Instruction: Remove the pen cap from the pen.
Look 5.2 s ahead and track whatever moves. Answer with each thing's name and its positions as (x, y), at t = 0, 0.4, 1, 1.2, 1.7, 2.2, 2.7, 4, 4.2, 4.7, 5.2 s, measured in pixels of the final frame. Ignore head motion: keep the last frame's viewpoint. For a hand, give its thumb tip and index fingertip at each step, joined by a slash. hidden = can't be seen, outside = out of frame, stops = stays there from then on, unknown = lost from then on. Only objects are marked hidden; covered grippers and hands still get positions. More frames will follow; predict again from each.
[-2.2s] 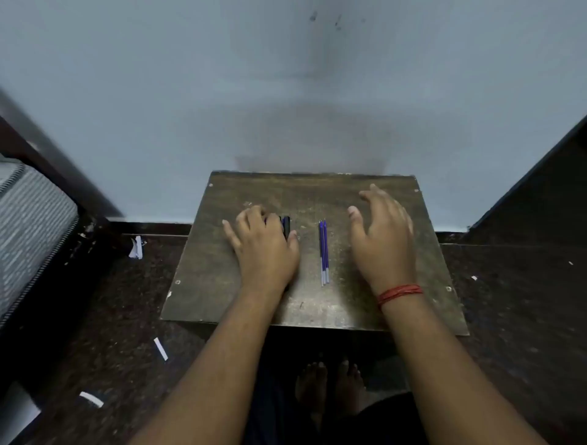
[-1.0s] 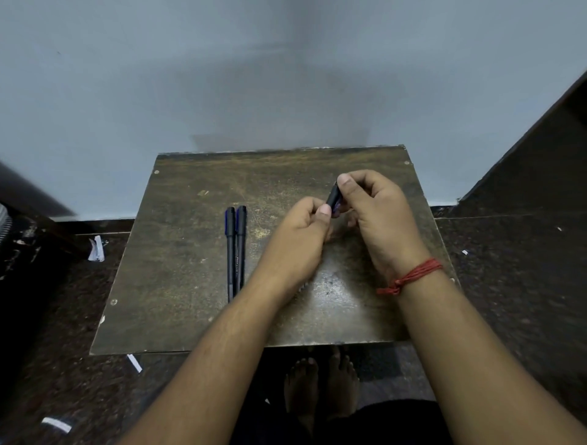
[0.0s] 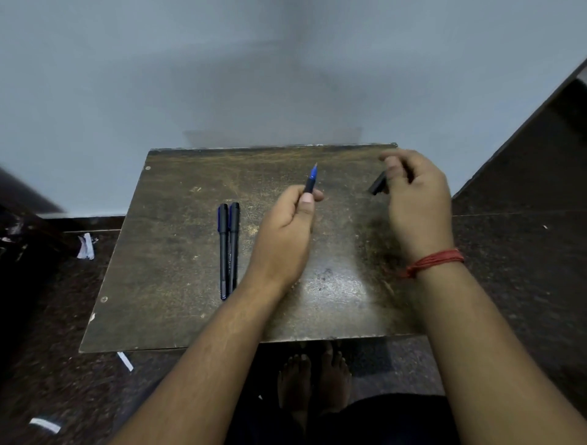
black pen barrel: (306, 195) (300, 194) (307, 212) (309, 212) (318, 203) stops
black and blue pen grip tip: (312, 178) (305, 177) (328, 189) (343, 185) (341, 178) (334, 178) (332, 177) (334, 179) (335, 179) (333, 177) (345, 170)
left hand: (306, 192)/(324, 196) (302, 196)/(314, 190) (320, 204)/(322, 207) (323, 204)/(326, 209) (314, 196)/(326, 220) (309, 198)/(321, 218) stops
right hand: (389, 158)/(379, 156) (345, 200)/(359, 205) (331, 173)/(333, 191) (331, 178)/(335, 189) (333, 177)/(332, 173) (326, 181)/(339, 163) (328, 182)/(331, 175) (331, 178)/(332, 168) (329, 177)/(333, 175) (331, 183)/(334, 170) (344, 176)/(341, 160)

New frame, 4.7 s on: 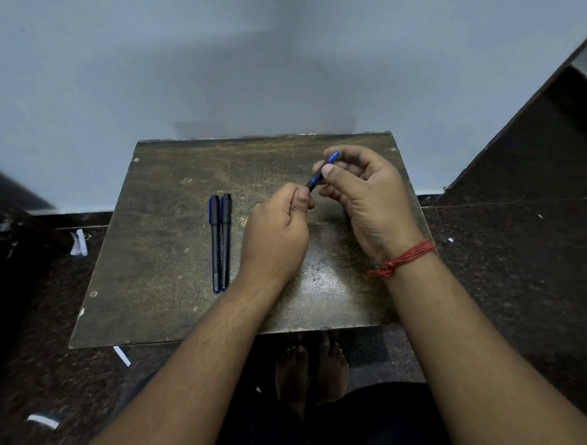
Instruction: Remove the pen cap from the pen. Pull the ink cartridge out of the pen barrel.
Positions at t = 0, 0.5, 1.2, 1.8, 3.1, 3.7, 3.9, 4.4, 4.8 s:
black pen barrel: (307, 190) (310, 189) (299, 184) (286, 178) (285, 179) (262, 173) (257, 172) (236, 161) (237, 161)
black and blue pen grip tip: (326, 165) (338, 158) (362, 163) (329, 210) stops
blue ink cartridge: hidden (319, 178) (313, 165) (297, 155) (383, 216) (372, 214) (367, 213) stops
left hand: (301, 187)/(312, 207) (302, 189)/(313, 208) (291, 184)/(302, 200) (281, 181)/(292, 186) (278, 183)/(292, 185) (255, 176)/(273, 177) (249, 175)/(269, 178) (228, 168)/(250, 167) (228, 168)/(249, 164)
right hand: (324, 171)/(327, 158) (337, 164)/(334, 148) (360, 158)/(362, 151) (329, 164)/(334, 174) (369, 183)/(373, 184) (359, 168)/(364, 172) (295, 196)/(302, 200) (288, 210)/(293, 215) (298, 213)/(289, 209)

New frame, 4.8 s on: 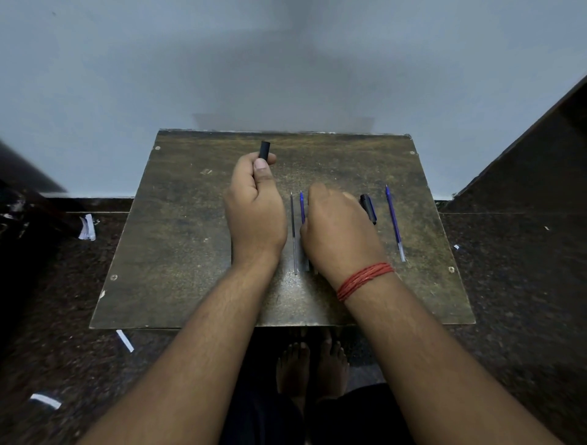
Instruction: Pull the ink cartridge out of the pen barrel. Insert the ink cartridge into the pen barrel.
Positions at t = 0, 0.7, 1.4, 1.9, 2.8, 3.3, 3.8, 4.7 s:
black pen barrel: (263, 154) (285, 159) (313, 179) (321, 185) (316, 178) (318, 179) (330, 186) (325, 185)
black and blue pen grip tip: (349, 208) (349, 208) (349, 208) (349, 208) (342, 200) (379, 151) (393, 142) (353, 161)
blue ink cartridge: (309, 234) (327, 205) (381, 150) (368, 154) (336, 154) (340, 156) (354, 167) hidden
left hand: (254, 161)/(274, 158) (277, 164)/(295, 164) (311, 180)/(320, 179) (322, 185)/(328, 184) (311, 181)/(317, 185) (314, 182)/(320, 187) (325, 189)/(329, 192) (322, 187)/(326, 190)
right hand: (318, 209)/(310, 205) (317, 186)/(315, 188) (390, 147)/(391, 145) (371, 149)/(370, 148) (345, 197)/(347, 194) (382, 148)/(384, 144) (397, 140)/(399, 136) (354, 160)/(349, 152)

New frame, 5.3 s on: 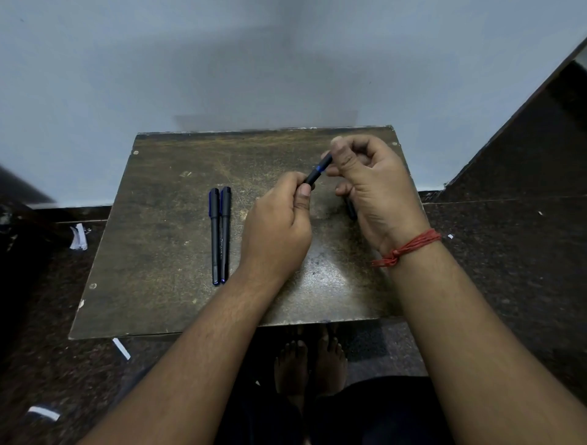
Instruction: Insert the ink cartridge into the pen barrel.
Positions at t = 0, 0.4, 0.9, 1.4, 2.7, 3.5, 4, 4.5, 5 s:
black pen barrel: (307, 182) (310, 182) (309, 182) (308, 181) (308, 182) (300, 188) (291, 180) (290, 178) (305, 187)
black pen cap with blue clip: (350, 208) (350, 208) (350, 208) (350, 208) (350, 208) (350, 208) (350, 208) (338, 182) (371, 144)
black and blue pen grip tip: (326, 161) (331, 160) (325, 164) (329, 157) (330, 157) (332, 161) (318, 153) (314, 152) (334, 162)
left hand: (305, 184)/(311, 188) (306, 184)/(311, 189) (306, 185)/(312, 190) (305, 184)/(311, 189) (305, 184)/(311, 190) (307, 187)/(308, 190) (294, 182)/(294, 186) (291, 181)/(291, 187) (305, 188)/(305, 194)
right hand: (333, 142)/(336, 148) (327, 142)/(336, 158) (330, 144)/(333, 151) (336, 148)/(330, 143) (336, 149)/(326, 144) (333, 155)/(330, 156) (343, 171)/(344, 175) (341, 179)/(340, 173) (385, 138)/(383, 130)

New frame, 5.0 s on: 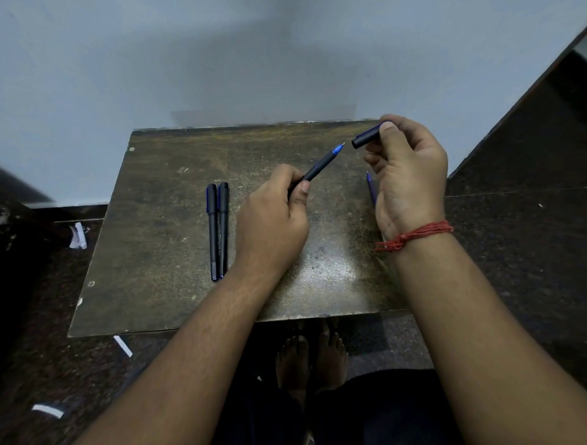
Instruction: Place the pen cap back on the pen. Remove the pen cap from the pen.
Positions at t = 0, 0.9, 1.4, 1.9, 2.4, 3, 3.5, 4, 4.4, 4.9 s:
black pen barrel: (303, 181) (296, 181) (310, 188) (342, 214) (341, 219) hidden hidden hidden (340, 223) (340, 223)
black pen cap with blue clip: (369, 136) (324, 147) (328, 140) (333, 175) (333, 182) hidden hidden hidden hidden (332, 192)
black pen barrel: (223, 231) (223, 231) (223, 231) hidden hidden hidden (225, 210) (236, 197) (305, 216) (311, 183)
black pen cap with blue clip: (223, 197) (223, 197) (223, 197) hidden hidden hidden (227, 194) (238, 179) (319, 158) (322, 162)
left hand: (303, 181)/(303, 188) (295, 182)/(296, 186) (317, 189)/(312, 184) (269, 167)/(269, 164) (270, 168)/(271, 165) (228, 176)/(229, 175) (228, 202)/(215, 204) (240, 184)/(226, 198) (315, 168)/(310, 185) (311, 170)/(322, 194)
right hand: (383, 129)/(381, 122) (323, 149)/(325, 141) (312, 155)/(311, 156) (331, 179)/(342, 173) (329, 188)/(344, 179) (304, 171)/(316, 165) (297, 173)/(308, 170) (295, 171)/(303, 168) (323, 137)/(311, 155) (322, 140)/(318, 156)

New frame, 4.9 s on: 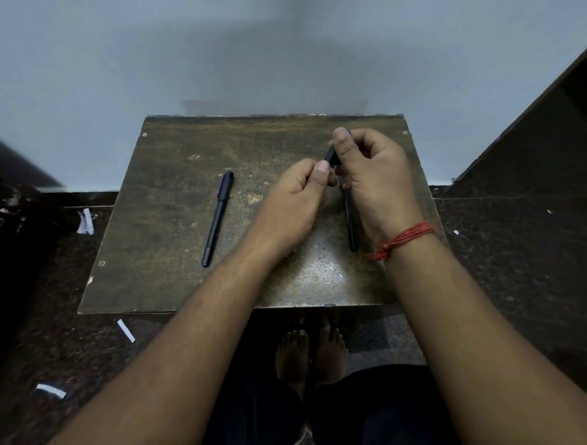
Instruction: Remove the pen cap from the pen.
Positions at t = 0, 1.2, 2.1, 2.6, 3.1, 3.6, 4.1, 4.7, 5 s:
black pen barrel: (323, 172) (265, 147) (316, 169) (328, 167) (329, 163) (325, 163) stops
black pen cap with blue clip: (335, 151) (326, 184) (327, 202) stops
left hand: (323, 160)/(332, 185) (265, 148)/(278, 139) (323, 167)/(327, 167) (317, 164)/(322, 186) (315, 161)/(328, 186) (311, 161)/(325, 184) (312, 162)/(323, 186) stops
right hand: (336, 131)/(331, 146) (311, 175)/(331, 173) (349, 125)/(342, 150) (343, 130)/(351, 147) (350, 128)/(344, 126) (342, 132)/(352, 132) (339, 136)/(346, 135) (342, 146)/(342, 129) (340, 141)/(344, 136)

